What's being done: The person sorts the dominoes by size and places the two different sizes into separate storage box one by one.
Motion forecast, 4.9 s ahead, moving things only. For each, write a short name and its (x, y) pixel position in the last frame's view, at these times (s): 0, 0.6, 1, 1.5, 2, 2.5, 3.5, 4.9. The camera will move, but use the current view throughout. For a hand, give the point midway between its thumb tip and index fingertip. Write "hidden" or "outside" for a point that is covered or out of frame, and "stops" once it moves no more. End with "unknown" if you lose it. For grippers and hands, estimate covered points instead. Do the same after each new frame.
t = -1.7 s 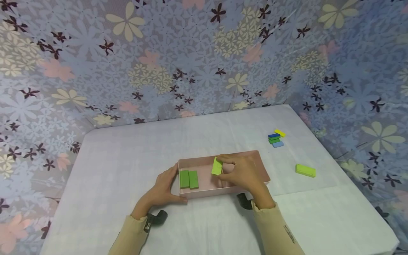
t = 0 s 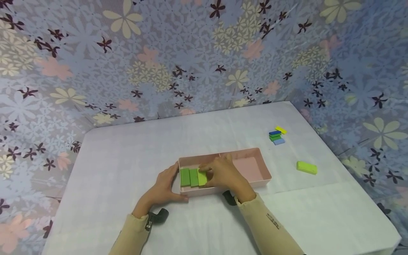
right hand: (206, 178) (206, 179) (206, 180) (208, 176) (229, 158) (252, 157) (296, 160) (309, 165)

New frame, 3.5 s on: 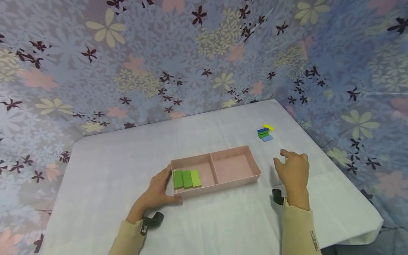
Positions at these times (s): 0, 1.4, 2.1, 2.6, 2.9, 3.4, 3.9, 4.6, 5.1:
large lime-green domino: hidden (291, 160) (293, 161) (293, 160) (292, 160) (288, 158) (283, 155) (265, 151) (257, 147)
right hand: (282, 155) (295, 159) (300, 164) (299, 163) (298, 163) (293, 157) (289, 154) (269, 154) (261, 150)

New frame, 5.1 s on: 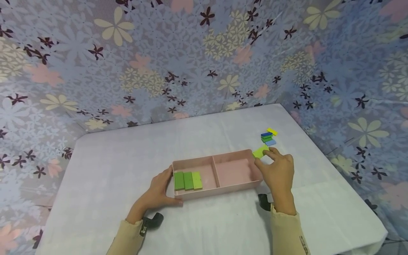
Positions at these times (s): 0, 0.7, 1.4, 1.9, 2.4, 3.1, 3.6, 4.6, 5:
large lime-green domino: (261, 152) (240, 153) (221, 159) (209, 165) (204, 171) (200, 175) (200, 175) (202, 171) (205, 174)
right hand: (265, 155) (245, 157) (226, 165) (216, 172) (210, 178) (208, 181) (208, 182) (211, 178) (217, 179)

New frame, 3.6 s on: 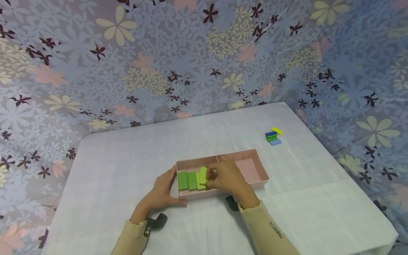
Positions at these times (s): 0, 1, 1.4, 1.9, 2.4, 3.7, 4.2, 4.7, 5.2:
right hand: (212, 183) (215, 179) (221, 179) (220, 183) (218, 184) (239, 155) (257, 152) (266, 150) (274, 149)

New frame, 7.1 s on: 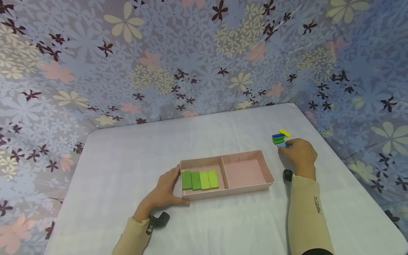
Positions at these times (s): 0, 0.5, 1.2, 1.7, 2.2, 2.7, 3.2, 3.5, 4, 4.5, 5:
small light-blue domino: (282, 145) (283, 146) (280, 144) (277, 145) (274, 147) (268, 148) (266, 150) (262, 153) (256, 162) (255, 165) (255, 167)
right hand: (288, 146) (289, 148) (285, 147) (283, 148) (279, 150) (275, 151) (273, 152) (269, 156) (263, 166) (262, 171) (264, 172)

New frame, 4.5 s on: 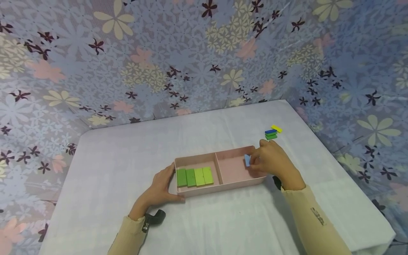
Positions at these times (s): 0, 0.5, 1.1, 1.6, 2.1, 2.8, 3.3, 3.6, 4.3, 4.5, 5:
right hand: (255, 166) (257, 167) (261, 165) (259, 164) (256, 168) (253, 160) (259, 151) (264, 147) (279, 138) (278, 138) (275, 138)

